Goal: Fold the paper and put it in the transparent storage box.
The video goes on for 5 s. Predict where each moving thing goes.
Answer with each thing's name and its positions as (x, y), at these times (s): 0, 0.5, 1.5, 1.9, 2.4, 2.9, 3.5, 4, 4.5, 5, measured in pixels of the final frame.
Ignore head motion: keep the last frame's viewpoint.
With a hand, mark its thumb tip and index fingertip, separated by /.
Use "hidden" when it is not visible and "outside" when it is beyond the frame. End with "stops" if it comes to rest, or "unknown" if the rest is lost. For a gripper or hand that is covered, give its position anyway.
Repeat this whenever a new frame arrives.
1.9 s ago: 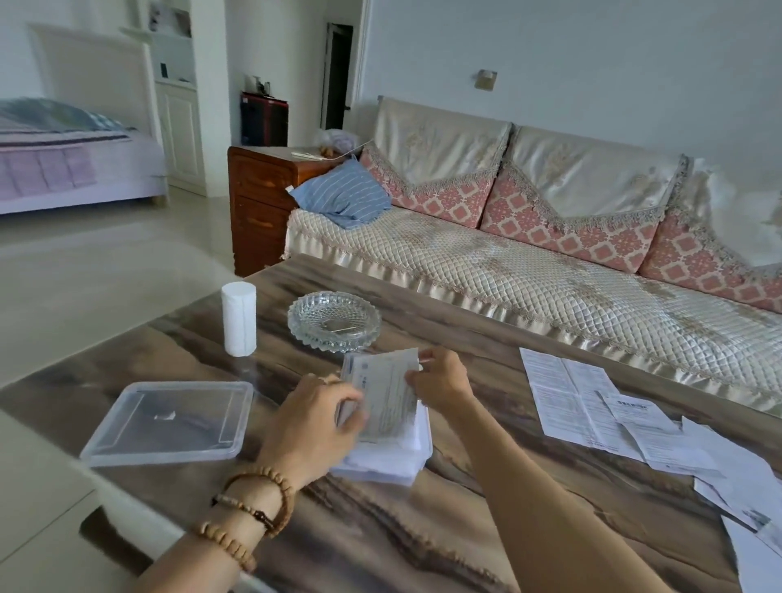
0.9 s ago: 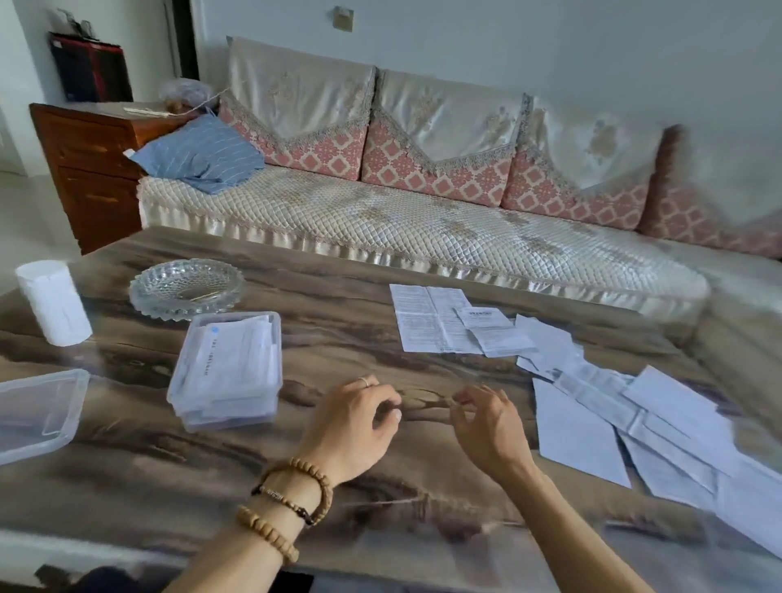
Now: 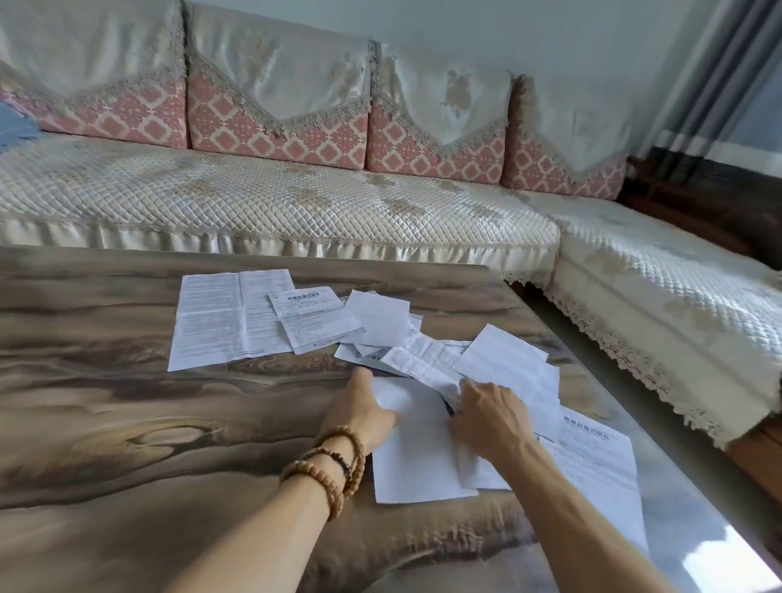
stack of small white leaflets: (418, 443) (326, 460) (261, 458) (172, 433) (294, 482) (426, 489) (410, 460) (402, 447) (383, 468) (274, 425)
large creased printed sheets: hidden (354, 342) (179, 403) (79, 476) (132, 453) stops
large printed sheet with heading: (419, 455) (417, 444) (264, 553) stops
long leaflet with bold heading: (599, 477) (599, 477) (599, 477) (599, 477) (599, 477) (585, 491) (417, 438) (409, 436) (394, 455) hidden
plain white leaflet: (501, 359) (501, 359) (501, 359) (501, 359) (501, 359) (501, 359) (501, 359) (482, 365) (484, 366) (271, 416)
left hand: (396, 412)/(373, 385) (322, 400)/(340, 442) (112, 443)/(72, 495) outside (283, 476)/(273, 435) (395, 474)/(412, 479) (402, 422)/(395, 434) (382, 421)/(363, 355) (362, 411)/(375, 432) (253, 409)/(210, 352)
right hand: (469, 406)/(469, 398) (373, 421)/(376, 425) (221, 545)/(255, 469) (203, 499)/(197, 442) (279, 570)/(318, 449) (548, 481)/(620, 483) (421, 388)/(429, 406) (484, 372)/(520, 358) (486, 380)/(476, 379) (354, 314)/(407, 326)

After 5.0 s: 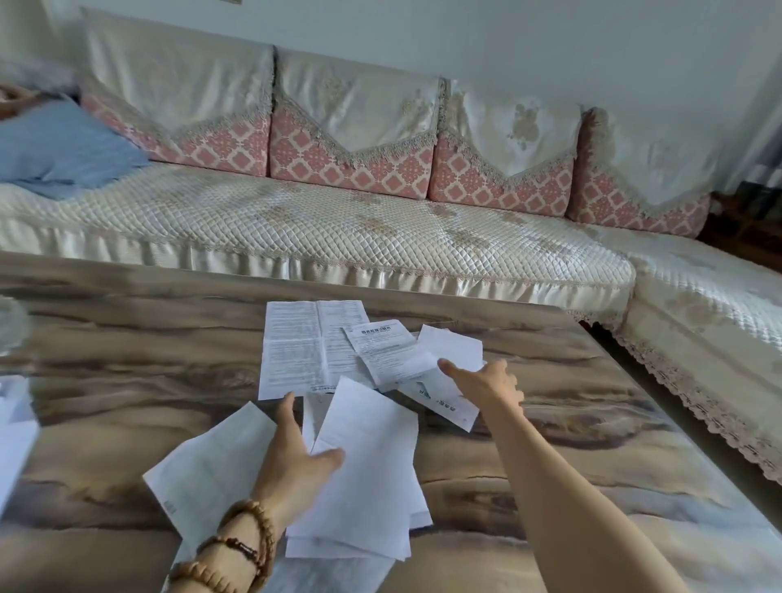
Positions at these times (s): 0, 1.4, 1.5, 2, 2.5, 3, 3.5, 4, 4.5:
stack of small white leaflets: (360, 471) (279, 546) (266, 553) (218, 581) (269, 528) (304, 479) (327, 454) (293, 506) outside
small leaflet with bold heading: (390, 352) (295, 474) (288, 488) (256, 508) (286, 487) (319, 468) (339, 448) hidden hidden
small white paper slip: (450, 351) (450, 351) (450, 351) (450, 351) (450, 351) (442, 379) (441, 363) (303, 469) hidden
left hand: (342, 452)/(301, 387) (263, 543)/(258, 496) (244, 566)/(233, 499) (198, 534)/(215, 523) (235, 490)/(238, 476) (280, 443)/(284, 432) (305, 426)/(309, 415) (258, 423)/(279, 456) (191, 587)/(231, 516)
right hand: (436, 357)/(486, 372) (352, 535)/(344, 521) (351, 543)/(333, 562) (289, 517)/(267, 591) (405, 429)/(419, 463) (415, 401)/(448, 394) (445, 382)/(466, 368) (335, 512)/(308, 471) outside/(236, 534)

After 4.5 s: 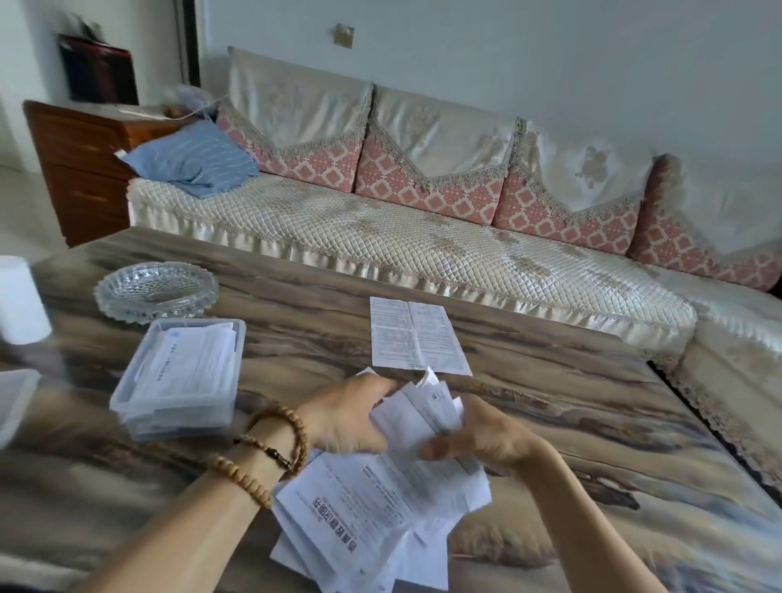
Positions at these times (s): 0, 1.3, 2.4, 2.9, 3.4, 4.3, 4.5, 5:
stack of small white leaflets: (385, 477) (321, 454) (289, 444) (249, 465) (232, 496) (234, 500) (235, 498) (241, 497)
left hand: (388, 448)/(406, 416) (293, 473)/(289, 444) (265, 431)/(264, 426) (208, 459)/(212, 472) (106, 508)/(144, 483) (211, 470)/(183, 489) (210, 462)/(194, 453) (205, 505)/(236, 485)
right hand: (418, 460)/(408, 427) (352, 470)/(353, 455) (326, 450)/(326, 437) (277, 530)/(272, 477) (292, 551)/(247, 513) (287, 453)/(296, 466) (290, 449)/(297, 456) (288, 447)/(300, 447)

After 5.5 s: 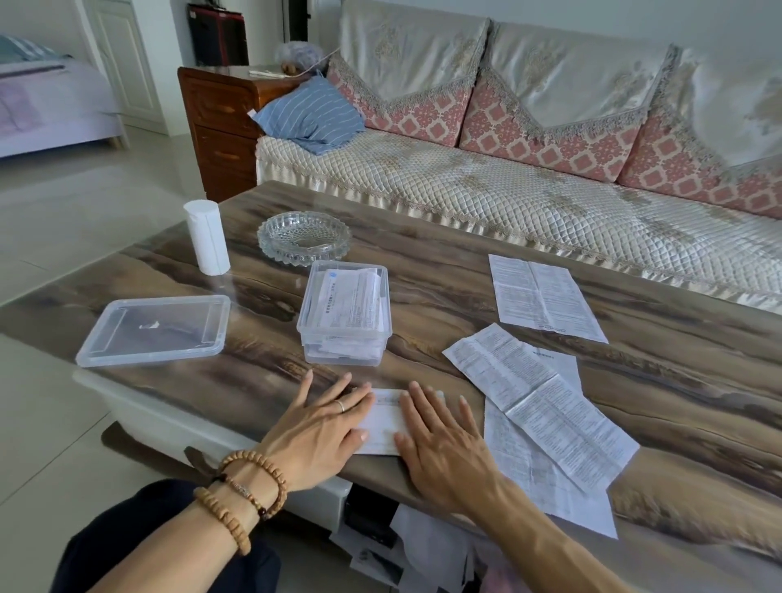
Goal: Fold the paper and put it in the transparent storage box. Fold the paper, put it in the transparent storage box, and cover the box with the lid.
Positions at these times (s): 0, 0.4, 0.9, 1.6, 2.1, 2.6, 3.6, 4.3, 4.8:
stack of small white leaflets: (385, 421) (383, 417) (402, 420) (370, 310) (348, 305) (346, 298) stops
large creased printed sheets: (540, 406) (540, 406) (540, 406) (540, 406) (540, 406) (549, 407) (559, 296) (574, 314) (530, 366)
unfolded leaflet with dense text: (544, 297) (544, 297) (544, 297) (544, 297) (544, 297) (544, 297) (544, 297) (524, 289) (533, 308)
left hand: (369, 423)/(373, 383) (368, 428)/(369, 382) (368, 430)/(367, 384) (338, 295)/(331, 272) (327, 305)/(324, 292) (491, 385)/(488, 367) (538, 317)/(520, 297) (534, 303)/(513, 306) (477, 349)/(444, 337)
right hand: (405, 428)/(405, 382) (386, 423)/(396, 383) (437, 406)/(450, 394) (395, 312)/(387, 302) (365, 280)/(372, 278) (523, 394)/(558, 381) (566, 296)/(573, 301) (579, 332)/(589, 337) (575, 378)/(584, 365)

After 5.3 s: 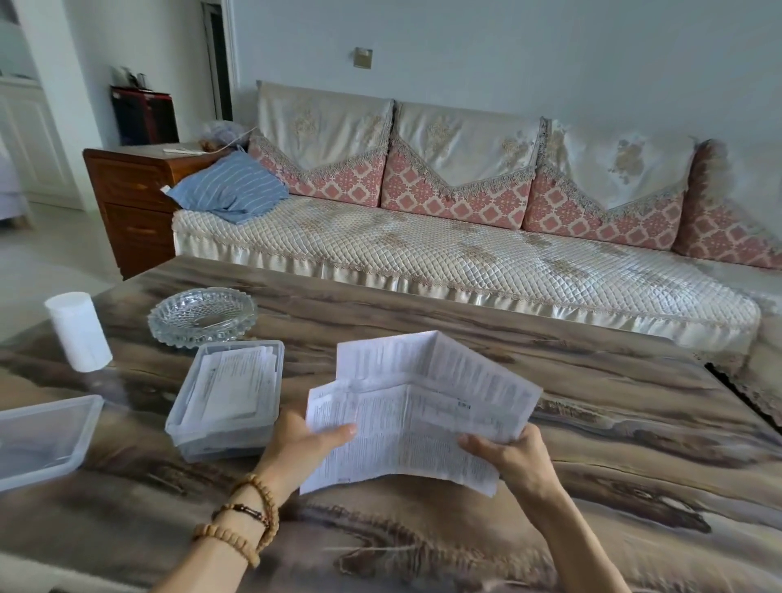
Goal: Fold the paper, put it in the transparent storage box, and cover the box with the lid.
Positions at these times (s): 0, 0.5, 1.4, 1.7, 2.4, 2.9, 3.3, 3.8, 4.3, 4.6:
large creased printed sheets: (413, 422) (438, 411) (438, 417) (421, 428) (383, 495) (381, 481) (372, 479) stops
left hand: (362, 426)/(346, 423) (391, 425)/(376, 415) (379, 402)/(367, 433) (361, 428)/(356, 437) (256, 463)/(317, 476) (341, 490)/(340, 479) (329, 475)/(329, 466) (324, 476)/(310, 440) (392, 483)/(389, 440) (373, 480)/(368, 429)
right hand: (453, 442)/(463, 425) (480, 435)/(477, 416) (509, 404)/(516, 396) (406, 508)/(409, 448) (451, 541)/(433, 550) (427, 476)/(436, 477) (448, 454)/(448, 463) (441, 453)/(439, 436) (443, 444)/(448, 449) (382, 470)/(390, 437)

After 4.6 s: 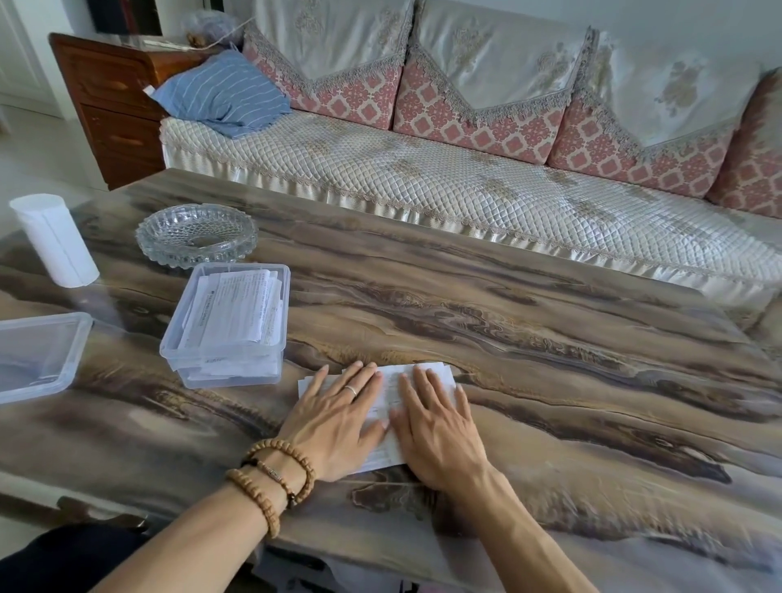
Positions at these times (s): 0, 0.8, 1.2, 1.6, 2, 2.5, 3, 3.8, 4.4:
large creased printed sheets: (384, 413) (404, 415) (403, 416) (407, 409) (395, 477) (383, 458) (379, 429) (379, 431) (370, 433)
left hand: (389, 417)/(382, 365) (390, 417)/(370, 361) (400, 439)/(388, 385) (415, 481)/(403, 424) (349, 511)/(410, 460) (338, 493)/(395, 463) (339, 419)/(318, 457) (337, 438)/(354, 413) (339, 462)/(336, 389)
right hand: (398, 407)/(404, 373) (422, 377)/(444, 348) (407, 387)/(419, 359) (461, 403)/(459, 407) (435, 462)/(424, 466) (442, 551)/(408, 460) (406, 424)/(424, 438) (420, 395)/(435, 395) (412, 435)/(411, 385)

